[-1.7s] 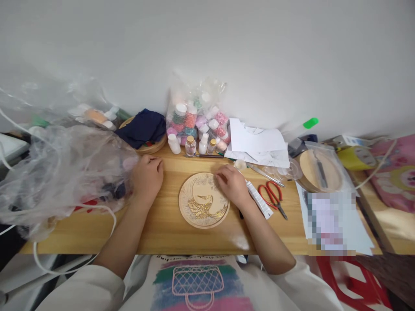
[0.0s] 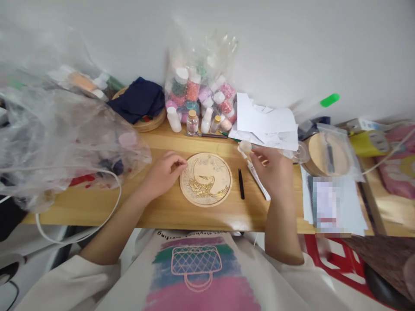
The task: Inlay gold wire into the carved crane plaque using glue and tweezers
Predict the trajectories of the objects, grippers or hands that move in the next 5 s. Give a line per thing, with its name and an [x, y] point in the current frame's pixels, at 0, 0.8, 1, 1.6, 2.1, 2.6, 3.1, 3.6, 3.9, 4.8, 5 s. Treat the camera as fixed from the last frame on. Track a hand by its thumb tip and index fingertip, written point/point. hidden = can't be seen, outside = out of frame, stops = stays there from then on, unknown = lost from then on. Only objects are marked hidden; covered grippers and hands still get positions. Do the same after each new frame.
round wooden crane plaque: [206, 180] [206, 180] [206, 180] [206, 180] [206, 180] [206, 180] [207, 179] [203, 193] [197, 193] [195, 184] [194, 185]
left hand: [184, 163]/[185, 167] [171, 180]/[172, 182] [175, 186]/[177, 189] [186, 194]/[188, 195] [189, 195]/[193, 196] [196, 198]/[203, 197] [177, 194]/[190, 182] [180, 219]/[188, 216] [193, 221]/[196, 223] [212, 212]/[212, 202] [212, 211]/[212, 202]
right hand: [250, 154]/[247, 154] [254, 176]/[257, 175] [252, 179]/[255, 175] [251, 180]/[254, 176] [247, 182]/[253, 174] [205, 199]/[202, 201] [218, 202]/[214, 205] [228, 204]/[224, 206] [232, 211]/[228, 213] [223, 193]/[222, 200] [225, 193]/[222, 200]

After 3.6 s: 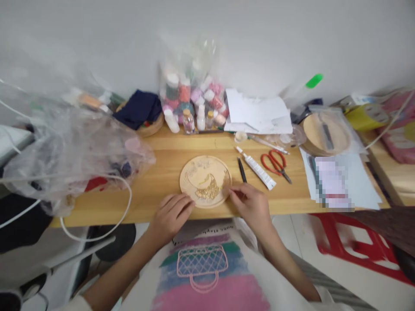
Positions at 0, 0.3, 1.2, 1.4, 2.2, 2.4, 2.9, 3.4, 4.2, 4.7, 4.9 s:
round wooden crane plaque: [206, 181] [201, 182] [198, 176] stops
black tweezers: [242, 170] [242, 170] [242, 170] [242, 170] [245, 168] [245, 182] [254, 183] [254, 175] [233, 166] [232, 166] [234, 169]
left hand: [188, 208]/[195, 205] [200, 209]/[203, 211] [217, 199]/[216, 191] [217, 199]/[216, 191] [216, 196]/[215, 187] [216, 196]/[215, 185] [221, 203]/[221, 183] stops
right hand: [232, 190]/[228, 193] [236, 197]/[233, 200] [226, 182]/[226, 189] [228, 181]/[227, 189] [243, 169]/[237, 164] [240, 178]/[236, 170] [248, 178]/[240, 174] [243, 177]/[239, 172] [222, 175]/[222, 173] stops

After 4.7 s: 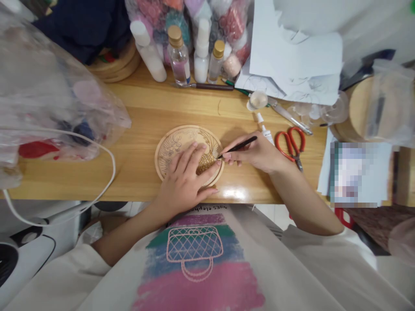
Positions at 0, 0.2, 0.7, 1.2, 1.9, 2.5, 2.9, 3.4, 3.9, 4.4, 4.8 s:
black tweezers: [238, 147] [240, 153] [237, 163] [241, 163] [241, 162] [242, 158] [240, 154] [242, 155] [246, 152] [253, 154] [247, 157]
right hand: [219, 160]/[221, 155] [219, 161]/[221, 158] [222, 164]/[216, 165] [225, 165]/[221, 161] [224, 166]/[220, 163] [228, 164]/[222, 163] [228, 163]/[222, 164] [228, 163]/[221, 164] [230, 161]/[224, 158] [235, 158]/[231, 156] [230, 162]/[227, 160]

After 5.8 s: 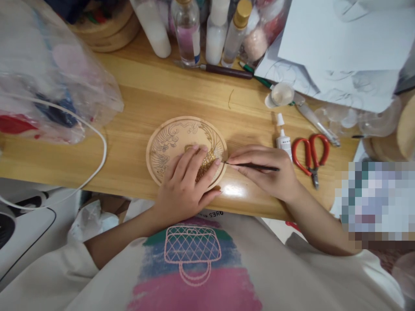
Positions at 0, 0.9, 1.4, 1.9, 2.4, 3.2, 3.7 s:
black tweezers: [253, 166] [253, 163] [253, 163] [252, 164] [252, 164] [252, 166] [264, 161]
left hand: [220, 189]/[218, 161] [219, 188]/[218, 161] [218, 188]/[219, 161] [218, 188]/[218, 162] [218, 188]/[219, 162] [218, 187]/[212, 156] [217, 186]/[210, 158]
right hand: [233, 169]/[227, 167] [234, 168]/[228, 166] [233, 166]/[227, 166] [232, 167]/[227, 167] [232, 166]/[226, 166] [231, 168]/[225, 168] [239, 161]/[236, 158]

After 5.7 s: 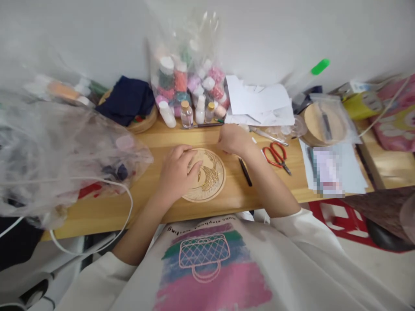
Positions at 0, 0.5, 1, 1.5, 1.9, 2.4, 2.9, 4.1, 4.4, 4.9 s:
black tweezers: [245, 172] [245, 172] [245, 172] [245, 172] [245, 172] [245, 172] [247, 158] hidden hidden hidden
thin gold wire piece: hidden [220, 165] [205, 166] [207, 170] [209, 176] hidden hidden [252, 70] hidden hidden
left hand: [198, 161]/[198, 154] [221, 164]/[221, 166] [207, 170]/[205, 178] [206, 172]/[210, 176] [206, 178]/[209, 180] [201, 175]/[205, 177] [207, 133]/[218, 136] unknown
right hand: [218, 144]/[217, 146] [216, 170]/[219, 174] [205, 165]/[205, 167] [202, 172]/[208, 172] [211, 177]/[212, 178] [245, 157]/[247, 157] [244, 155]/[240, 154] [254, 84]/[247, 74] [259, 78]/[249, 79] unknown

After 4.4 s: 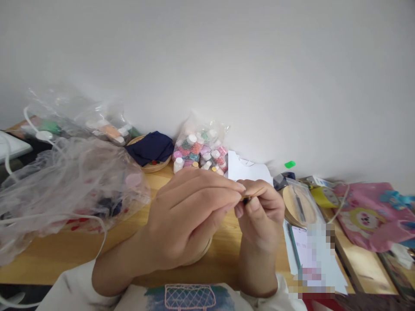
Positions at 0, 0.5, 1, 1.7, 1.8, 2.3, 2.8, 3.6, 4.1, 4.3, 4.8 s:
black tweezers: [247, 200] [248, 203] [247, 202] [252, 204] [249, 206] [251, 207] [249, 198] [282, 213] [296, 214] [297, 211] [270, 258]
thin gold wire piece: [253, 194] [256, 195] [254, 193] [255, 206] [256, 199] [257, 200] [251, 200] [250, 221] [254, 218] [256, 218] [236, 251]
left hand: [224, 202]/[248, 211] [226, 205]/[251, 210] [227, 204]/[251, 210] [231, 207]/[251, 211] [230, 207]/[251, 211] [236, 211]/[248, 215] [228, 204]/[239, 213] [235, 212]/[246, 228] [236, 210]/[244, 225] [241, 212]/[245, 229] [218, 248]/[219, 260]
right hand: [249, 199]/[244, 197] [252, 201]/[242, 207] [252, 199]/[244, 206] [259, 206]/[249, 206] [251, 205]/[243, 207] [254, 205]/[247, 207] [272, 207]/[244, 197] [253, 223]/[255, 219] [266, 218]/[265, 221] [268, 217]/[266, 222] [245, 245]/[246, 239]

